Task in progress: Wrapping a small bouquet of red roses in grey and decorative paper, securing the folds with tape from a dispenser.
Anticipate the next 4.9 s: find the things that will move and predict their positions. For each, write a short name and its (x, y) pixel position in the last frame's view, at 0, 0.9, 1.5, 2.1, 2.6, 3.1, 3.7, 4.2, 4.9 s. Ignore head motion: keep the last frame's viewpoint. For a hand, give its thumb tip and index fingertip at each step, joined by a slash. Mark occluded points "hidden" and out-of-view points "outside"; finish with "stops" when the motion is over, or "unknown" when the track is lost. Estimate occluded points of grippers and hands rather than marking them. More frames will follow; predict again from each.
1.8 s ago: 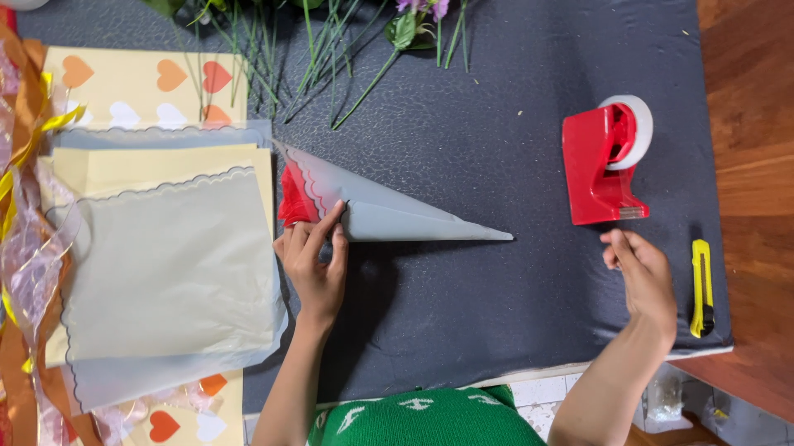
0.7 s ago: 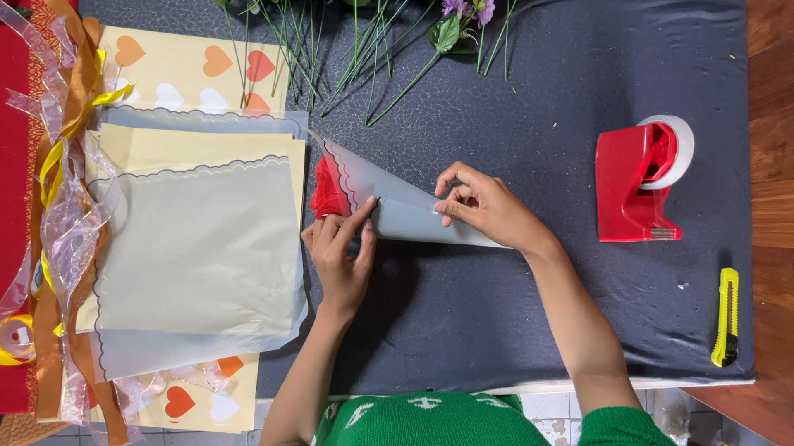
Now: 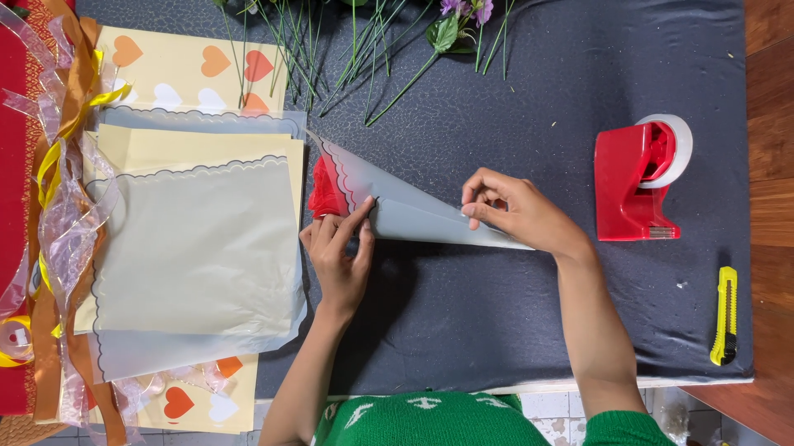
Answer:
right hand: (460, 211)/(460, 206) (446, 219)/(447, 215) (447, 218)/(439, 216) (446, 214)/(437, 218) (448, 215)/(437, 219) (445, 218)/(435, 219) (445, 219)/(436, 219) (444, 219)/(435, 219) (454, 222)/(436, 216)

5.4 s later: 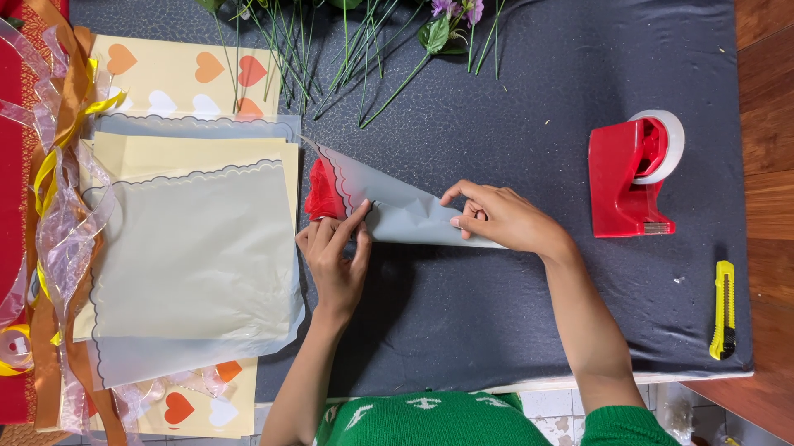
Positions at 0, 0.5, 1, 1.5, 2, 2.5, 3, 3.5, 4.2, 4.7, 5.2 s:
right hand: (457, 225)/(442, 204) (460, 226)/(450, 202) (472, 230)/(462, 207) (446, 217)/(452, 192) (461, 229)/(462, 199) (684, 188)/(688, 173) (664, 200)/(643, 202) (696, 198)/(681, 213) (644, 237)/(629, 242) (605, 258)/(589, 251) (428, 206)/(418, 181)

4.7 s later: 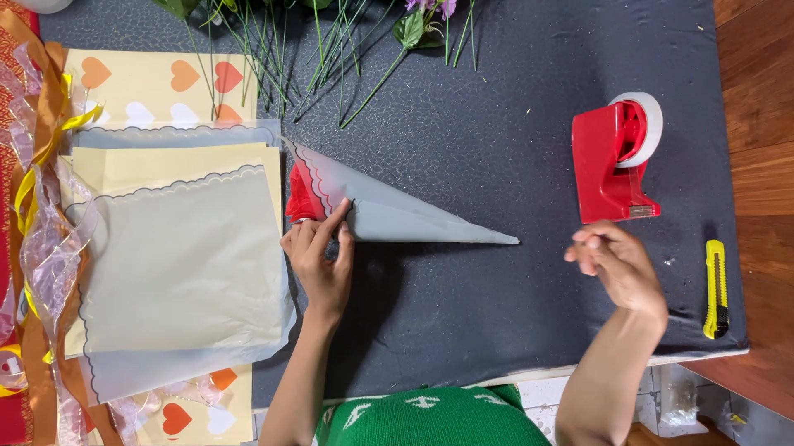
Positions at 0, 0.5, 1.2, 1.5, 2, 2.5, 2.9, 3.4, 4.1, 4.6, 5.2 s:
right hand: (593, 244)/(577, 238) (410, 202)/(400, 177) (393, 207)/(384, 184) (391, 209)/(382, 185) (390, 208)/(381, 185) (391, 211)/(379, 186) (390, 210)/(379, 185) (379, 205)/(378, 183) (378, 206)/(385, 174) (379, 207)/(387, 162) (382, 204)/(395, 157)

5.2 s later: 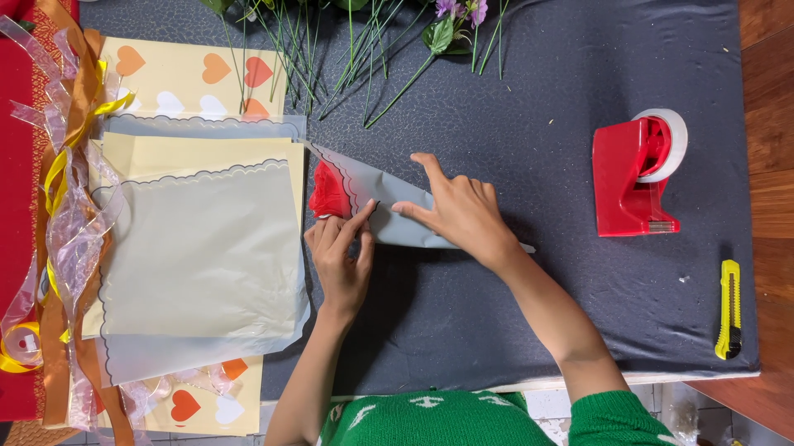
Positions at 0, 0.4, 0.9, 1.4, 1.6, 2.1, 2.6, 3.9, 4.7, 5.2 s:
red rose bouquet in grey paper cone: (395, 212) (394, 210) (394, 210) (393, 209) (394, 209) (395, 211) (390, 212) (389, 187) (384, 186) (397, 189)
left hand: (364, 224)/(370, 204) (363, 224)/(368, 204) (364, 225)/(369, 205) (364, 224)/(369, 204) (363, 223)/(368, 203) (361, 223)/(360, 196) (317, 215)/(320, 189) (317, 114)/(326, 112) (296, 95)/(312, 99) (307, 120)/(330, 109)
right hand: (405, 204)/(420, 159) (426, 209)/(412, 172) (437, 206)/(421, 174) (439, 215)/(427, 182) (442, 206)/(431, 174) (443, 214)/(436, 178) (479, 272)/(478, 220) (477, 280)/(486, 252) (486, 273)/(490, 262) (497, 275)/(499, 258)

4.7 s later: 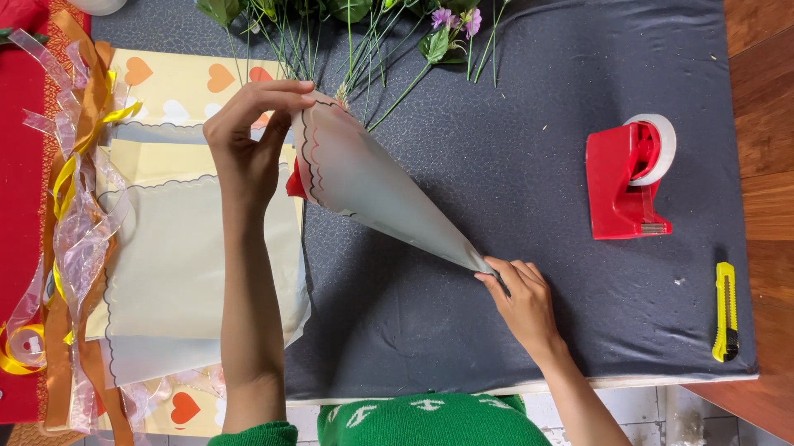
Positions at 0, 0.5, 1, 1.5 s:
red rose bouquet in grey paper cone: (378, 190) (392, 193) (392, 206) (390, 211)
left hand: (292, 102)/(307, 105) (304, 126)/(326, 116) (342, 133)/(323, 151) (339, 167)/(321, 165)
right hand: (481, 276)/(484, 265) (491, 278)/(493, 260) (493, 281)/(494, 256) (496, 280)/(498, 256)

